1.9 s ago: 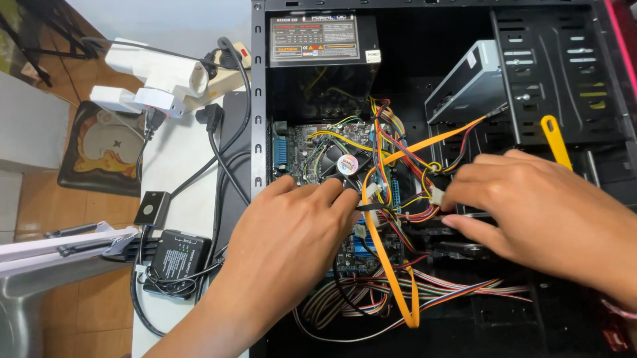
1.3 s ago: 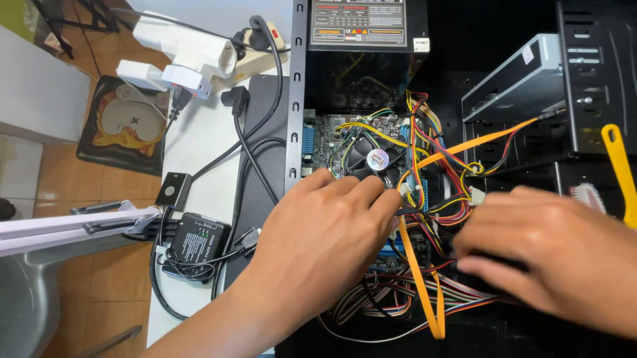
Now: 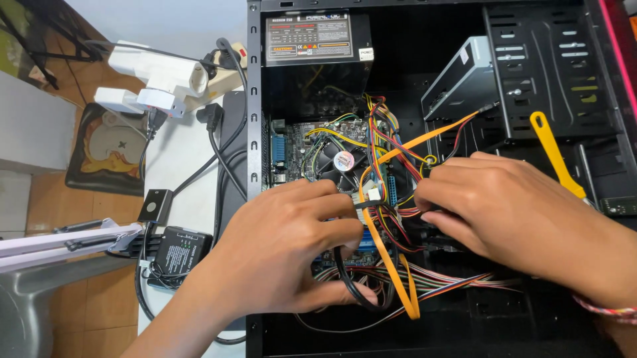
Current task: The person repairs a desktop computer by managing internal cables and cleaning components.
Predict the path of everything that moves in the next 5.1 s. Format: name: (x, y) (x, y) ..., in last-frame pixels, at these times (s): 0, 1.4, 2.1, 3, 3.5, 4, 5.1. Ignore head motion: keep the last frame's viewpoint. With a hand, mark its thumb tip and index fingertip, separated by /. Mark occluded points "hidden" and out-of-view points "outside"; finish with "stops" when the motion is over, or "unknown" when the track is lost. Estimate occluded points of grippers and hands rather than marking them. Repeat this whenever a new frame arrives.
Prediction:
black SATA data cable: (347, 281) (430, 124) (431, 203) (414, 186) (409, 191) (406, 200) (432, 190)
left hand: (357, 298)/(339, 247) (344, 191)/(343, 154) (401, 220)/(401, 174) (410, 159)/(393, 145) (417, 152)/(394, 144) (406, 174)/(409, 152) (416, 193)/(431, 179)
right hand: (429, 225)/(423, 203) (528, 127)/(447, 169) (468, 198)/(491, 176) (468, 163)/(466, 145) (467, 162)/(458, 143) (464, 170)/(468, 146) (455, 212)/(489, 178)

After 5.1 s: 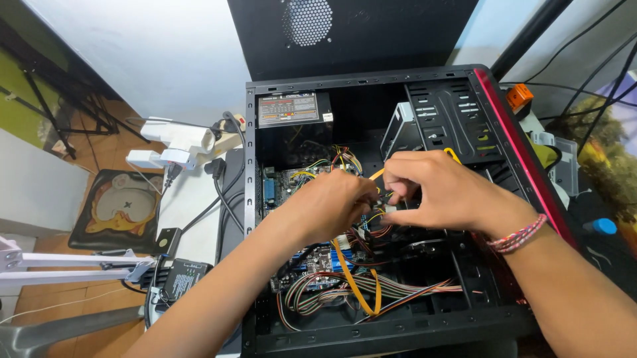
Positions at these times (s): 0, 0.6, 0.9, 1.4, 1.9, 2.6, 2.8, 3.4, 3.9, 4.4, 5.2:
black SATA data cable: (372, 207) (319, 228) (297, 236) (300, 233) (300, 232) (300, 231) (300, 230) (317, 218) (300, 228) stops
left hand: (364, 211)/(374, 201) (372, 249)/(371, 238) (378, 259)/(375, 252) (383, 260)/(379, 251) (376, 257)/(370, 258) (375, 281)/(371, 261) (363, 268)/(363, 259) (361, 269)/(378, 263) (381, 261)/(381, 243) (380, 253)/(376, 252) (383, 258)/(378, 260)
right hand: (387, 219)/(403, 193) (391, 217)/(399, 202) (424, 246)/(419, 225) (421, 261)/(411, 219) stops

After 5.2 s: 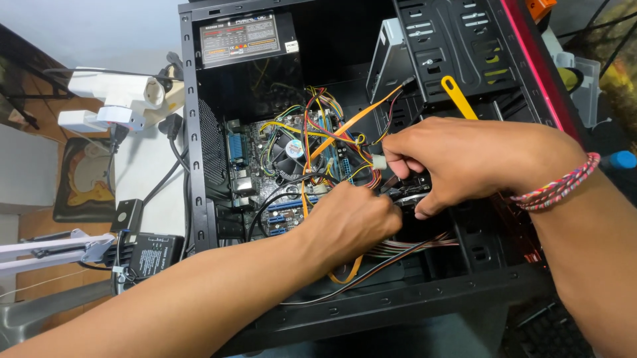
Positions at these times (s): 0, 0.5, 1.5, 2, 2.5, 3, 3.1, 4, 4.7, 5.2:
black SATA data cable: (273, 195) (271, 200) (271, 205) (271, 201) (268, 200) (265, 195) (267, 192) (372, 215) (371, 203) (261, 192)
left hand: (377, 219)/(371, 222) (361, 213)/(366, 206) (379, 225)/(370, 213) (381, 223)/(373, 213) (378, 227)/(367, 214) (375, 249)/(356, 231) (367, 250)/(354, 225) (329, 217)/(350, 213) (359, 217)/(356, 188) (380, 198)/(375, 188)
right hand: (420, 220)/(406, 173) (418, 222)/(405, 174) (414, 221)/(404, 174) (415, 219)/(405, 172) (414, 221)/(403, 172) (411, 218)/(404, 170) (412, 217)/(405, 170) (422, 214)/(394, 190) (410, 204)/(402, 170) (401, 197)/(405, 156)

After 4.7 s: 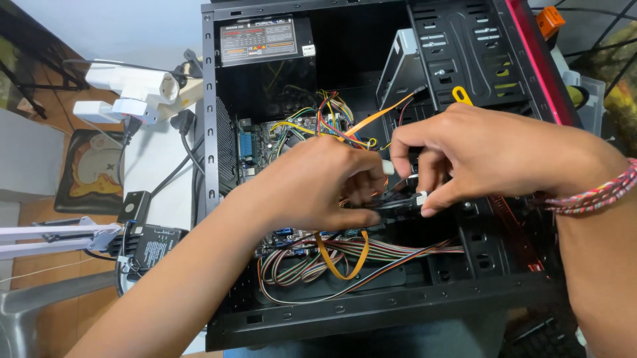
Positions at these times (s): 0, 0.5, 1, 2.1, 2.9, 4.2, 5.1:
black SATA data cable: (383, 207) (277, 190) (281, 188) (276, 193) stops
left hand: (370, 221)/(369, 191) (392, 202)/(387, 193) (375, 226)/(368, 220) (385, 225)/(374, 220) (383, 230)/(378, 218) (393, 228)/(377, 222) (384, 226)/(379, 214)
right hand: (421, 211)/(415, 177) (413, 204)/(419, 163) (433, 225)/(411, 171) (424, 228)/(402, 177) (423, 231)/(405, 177) stops

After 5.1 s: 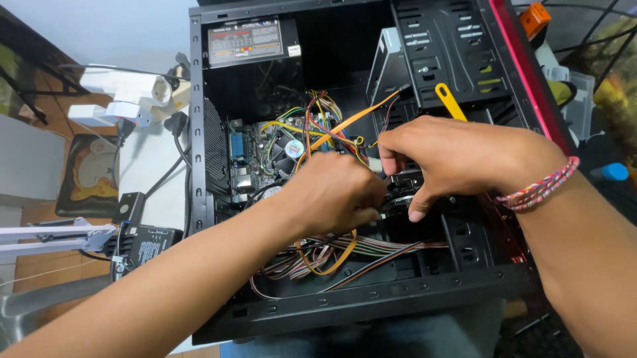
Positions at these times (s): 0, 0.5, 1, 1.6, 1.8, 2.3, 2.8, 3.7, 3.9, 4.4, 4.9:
black SATA data cable: (265, 190) (228, 235) stops
white 24-pin power connector with multicolored wires: (327, 112) (336, 115) (342, 118) (351, 118) (354, 118) (361, 118) (364, 109) (357, 110) (360, 113) (357, 114) (339, 73)
left hand: (371, 219)/(367, 207) (324, 129)/(323, 116) (327, 121)/(338, 100) (337, 126)/(352, 125) (346, 121)/(355, 123) (350, 110)/(348, 109) (357, 94)/(344, 92) (344, 113)/(329, 92) (349, 140)/(342, 136) (351, 142)/(354, 142) (348, 141)/(349, 137)
right hand: (410, 222)/(393, 167) (377, 144)/(388, 130) (389, 149)/(371, 143) (378, 126)/(376, 113) (373, 124)/(370, 102) (364, 121)/(366, 115) (366, 110)/(372, 99) (361, 118)/(370, 113) (359, 118)/(370, 117) (368, 105)/(366, 108) (353, 78)/(355, 75)

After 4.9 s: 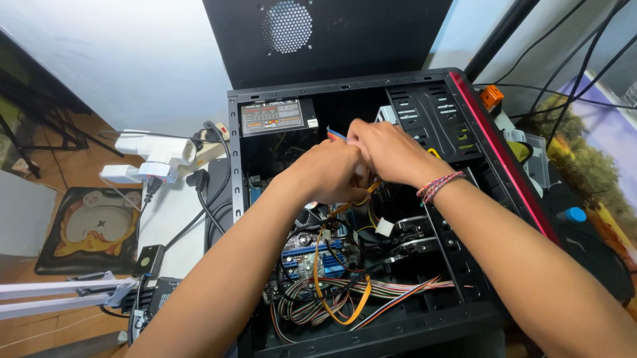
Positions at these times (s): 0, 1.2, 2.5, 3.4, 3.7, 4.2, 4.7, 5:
white 24-pin power connector with multicolored wires: (343, 139) (368, 141) (369, 108) (374, 125) (388, 147) (369, 143) (366, 148) (361, 151)
red toothbrush: hidden (468, 222) (468, 222) (468, 222) (463, 217) (445, 202) (405, 133) (401, 141)
left hand: (358, 194)/(357, 191) (365, 171)/(352, 156) (385, 127)/(364, 88) (362, 126)/(379, 130) (380, 146)/(387, 152) (364, 147)/(362, 142) (362, 153)/(362, 145) (363, 163)/(358, 146)
right hand: (358, 145)/(359, 142) (377, 162)/(376, 150) (381, 133)/(388, 128) (440, 187)/(459, 176) (450, 204)/(463, 190) (417, 179)/(429, 182) (390, 133)/(387, 135) (382, 152)/(378, 153)

